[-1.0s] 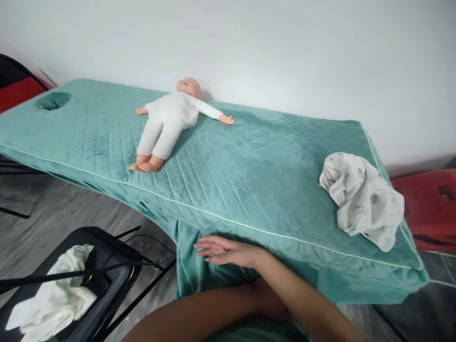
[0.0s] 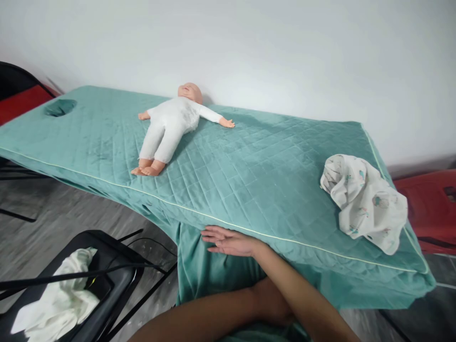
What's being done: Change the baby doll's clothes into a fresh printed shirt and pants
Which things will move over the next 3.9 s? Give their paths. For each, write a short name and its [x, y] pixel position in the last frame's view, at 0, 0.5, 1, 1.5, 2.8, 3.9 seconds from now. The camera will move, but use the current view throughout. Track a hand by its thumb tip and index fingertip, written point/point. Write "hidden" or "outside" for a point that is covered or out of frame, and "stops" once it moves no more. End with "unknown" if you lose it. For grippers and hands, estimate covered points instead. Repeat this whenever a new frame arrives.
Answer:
left hand: [305, 318]/[314, 304] [307, 320]/[311, 312] [300, 313]/[286, 304] [240, 234]/[247, 237] unknown
right hand: [217, 246]/[205, 229] [234, 246]/[220, 230] [296, 260]/[274, 245] [352, 270]/[328, 258] unknown

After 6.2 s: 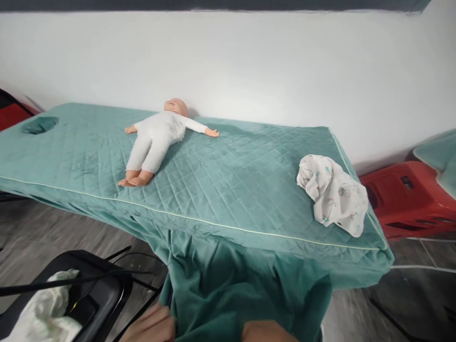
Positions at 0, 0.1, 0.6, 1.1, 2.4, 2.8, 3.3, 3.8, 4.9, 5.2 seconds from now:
white printed baby shirt: [335, 195] [335, 195] [335, 195] [335, 195] [271, 171] [261, 171] [267, 180] [266, 181] [267, 176] [268, 174]
white printed baby pants: hidden hidden hidden hidden hidden hidden hidden [273, 165] [341, 192] [358, 194]

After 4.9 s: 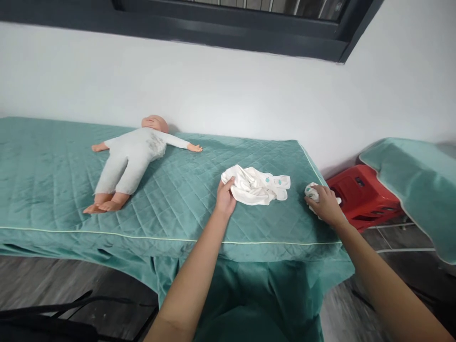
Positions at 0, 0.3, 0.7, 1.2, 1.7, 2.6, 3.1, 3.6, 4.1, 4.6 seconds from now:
white printed baby shirt: [253, 186] [254, 186] [239, 183] [245, 172] [237, 191] [242, 171] stops
white printed baby pants: [316, 195] [328, 195] [323, 197] stops
left hand: [237, 177]/[235, 172] [239, 170]/[238, 169] [237, 153]/[242, 152] [184, 153]/[189, 149] [228, 183]/[233, 181] [234, 160]/[229, 152] [231, 159]/[225, 154] [231, 159]/[224, 157] [233, 164]/[225, 163] [235, 173]/[226, 165]
right hand: [307, 197]/[311, 187] [295, 186]/[305, 172] [262, 150]/[253, 149] [308, 159]/[298, 153] [248, 183]/[243, 176] [248, 162]/[255, 153] [248, 162]/[255, 152] [246, 162]/[252, 155] [245, 164]/[253, 157] [245, 173]/[252, 164]

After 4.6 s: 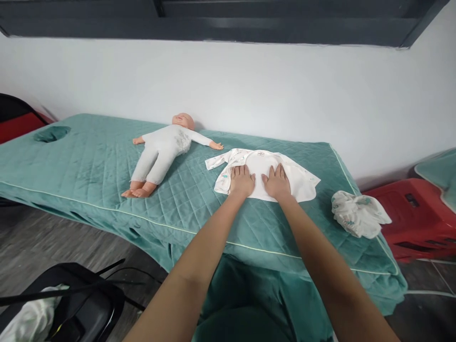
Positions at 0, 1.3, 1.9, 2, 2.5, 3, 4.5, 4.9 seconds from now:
white printed baby shirt: [261, 176] [265, 176] [268, 175] stops
left hand: [253, 174]/[245, 166] [211, 159]/[209, 153] [232, 185]/[232, 180] [239, 191]/[236, 182] [230, 187]/[230, 186] [250, 189]/[249, 191] [244, 191]/[245, 189] [243, 190]/[244, 190]
right hand: [263, 175]/[273, 166] [242, 162]/[245, 157] [251, 161]/[250, 156] [252, 162]/[251, 156] [249, 163]/[252, 159] [257, 160]/[256, 155] [235, 170]/[235, 161] [235, 176]/[229, 173]

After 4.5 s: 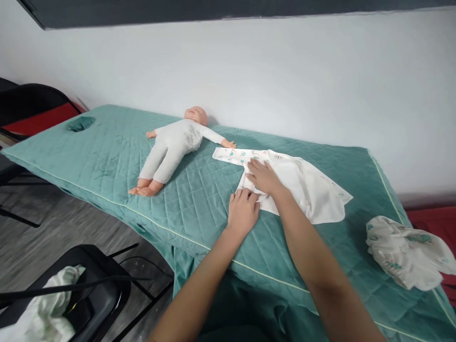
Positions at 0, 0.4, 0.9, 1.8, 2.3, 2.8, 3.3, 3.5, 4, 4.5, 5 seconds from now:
white printed baby shirt: [289, 185] [289, 184] [292, 186] [287, 185] [285, 184] [282, 186] stops
left hand: [256, 201]/[257, 199] [255, 199]/[255, 199] [254, 194]/[253, 201] [244, 195]/[247, 190] [246, 197]/[252, 194] [247, 161]/[246, 158] [254, 151]/[252, 153] [247, 155]/[247, 150] [255, 160]/[257, 152] [257, 164]/[258, 154] [253, 157]/[255, 157]
right hand: [247, 174]/[248, 163] [246, 183]/[241, 177] [271, 167]/[273, 162] [256, 166]/[257, 158] [264, 156]/[265, 153] [263, 159]/[260, 155] [263, 156]/[261, 151] [263, 156]/[262, 151] [266, 157]/[262, 151] [263, 160]/[263, 153] [261, 160]/[263, 153]

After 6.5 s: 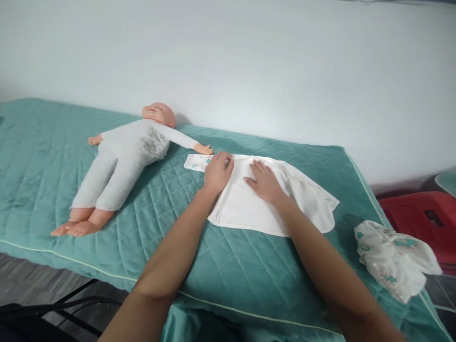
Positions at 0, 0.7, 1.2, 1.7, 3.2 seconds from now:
left hand: [231, 160]/[233, 161] [229, 159]/[230, 159] [227, 157]/[228, 158] [231, 171]/[231, 166] [300, 177]/[293, 171]
right hand: [247, 177]/[250, 165] [265, 174]/[275, 164] [272, 172]/[277, 160] [273, 179]/[268, 166] [306, 173]/[302, 169]

